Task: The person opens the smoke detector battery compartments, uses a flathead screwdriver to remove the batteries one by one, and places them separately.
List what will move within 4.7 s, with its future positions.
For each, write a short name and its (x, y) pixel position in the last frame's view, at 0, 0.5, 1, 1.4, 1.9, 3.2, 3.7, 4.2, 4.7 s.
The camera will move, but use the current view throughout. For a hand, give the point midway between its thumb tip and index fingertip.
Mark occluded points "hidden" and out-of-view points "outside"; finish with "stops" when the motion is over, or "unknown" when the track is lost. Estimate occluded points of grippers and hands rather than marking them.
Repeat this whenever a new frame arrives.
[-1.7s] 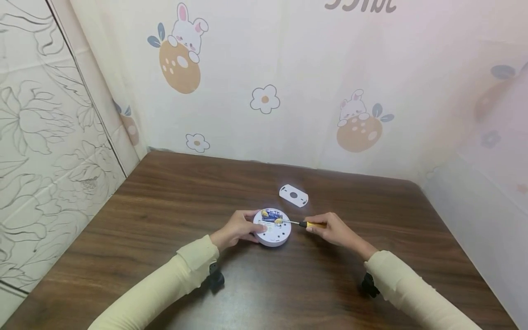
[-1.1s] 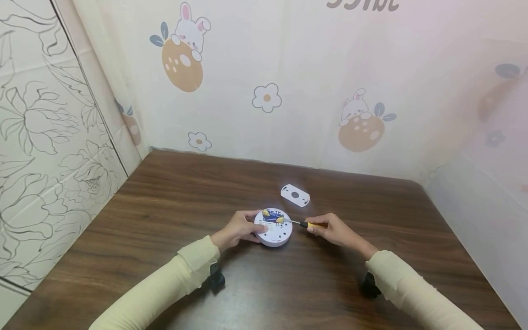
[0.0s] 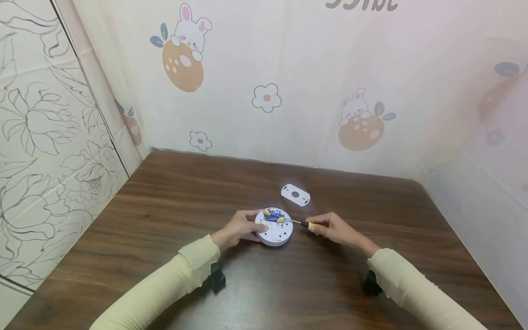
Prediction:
yellow and black screwdriver: (309, 225) (308, 226) (312, 220) (316, 223) (318, 227) (318, 226) (322, 240) stops
right hand: (315, 227) (317, 228) (326, 223) (332, 224) (334, 229) (332, 228) (325, 215) (300, 214) (287, 218)

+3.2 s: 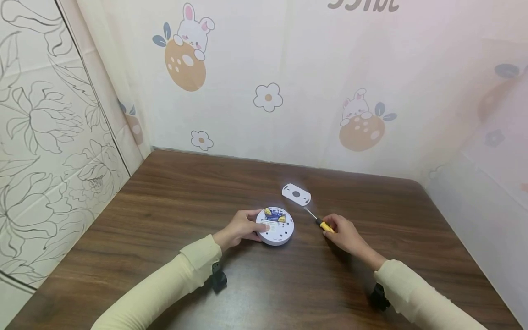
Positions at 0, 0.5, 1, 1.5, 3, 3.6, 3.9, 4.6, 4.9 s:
yellow and black screwdriver: (323, 225) (328, 237) stops
blue and yellow battery: (276, 218) (276, 218) (276, 218) (276, 218) (279, 219) (280, 210) (276, 203) (270, 189) (269, 184)
right hand: (333, 227) (326, 215) (302, 213) (288, 217) (291, 217) (292, 209) (287, 203) (282, 190) (280, 185)

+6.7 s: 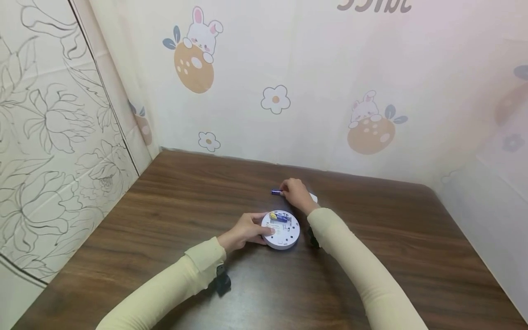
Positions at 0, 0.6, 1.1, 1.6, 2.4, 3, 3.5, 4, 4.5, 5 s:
blue and yellow battery: (279, 218) (279, 218) (279, 218) (279, 218) (278, 215) (277, 215) (278, 214) (278, 208) (279, 200) (278, 194)
right hand: (289, 191) (289, 192) (293, 192) (300, 197) (287, 217) (284, 219) (285, 218) (287, 211) (287, 202) (286, 196)

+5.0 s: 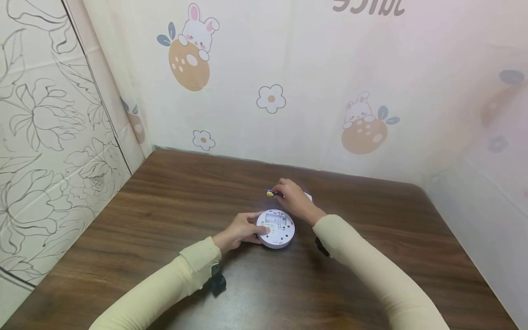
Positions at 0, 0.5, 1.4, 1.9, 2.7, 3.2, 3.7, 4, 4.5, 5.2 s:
white oval cover plate: (309, 197) (309, 197) (309, 197) (309, 197) (309, 197) (309, 197) (309, 197) (297, 195) stops
right hand: (281, 195) (280, 196) (279, 196) (280, 197) (290, 191) (299, 193) (304, 198) stops

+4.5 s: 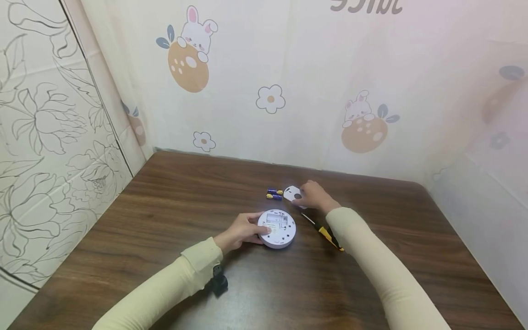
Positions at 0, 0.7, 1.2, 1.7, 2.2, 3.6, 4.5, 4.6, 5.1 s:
white oval cover plate: (296, 195) (296, 195) (302, 197) (305, 202) (305, 211) (277, 229) (273, 227) (273, 227) (278, 225)
left hand: (276, 224) (276, 224) (276, 224) (270, 221) (267, 227) (265, 223) (267, 222) (267, 222) (271, 219)
right hand: (305, 201) (305, 201) (308, 198) (306, 200) (303, 204) (282, 229) stops

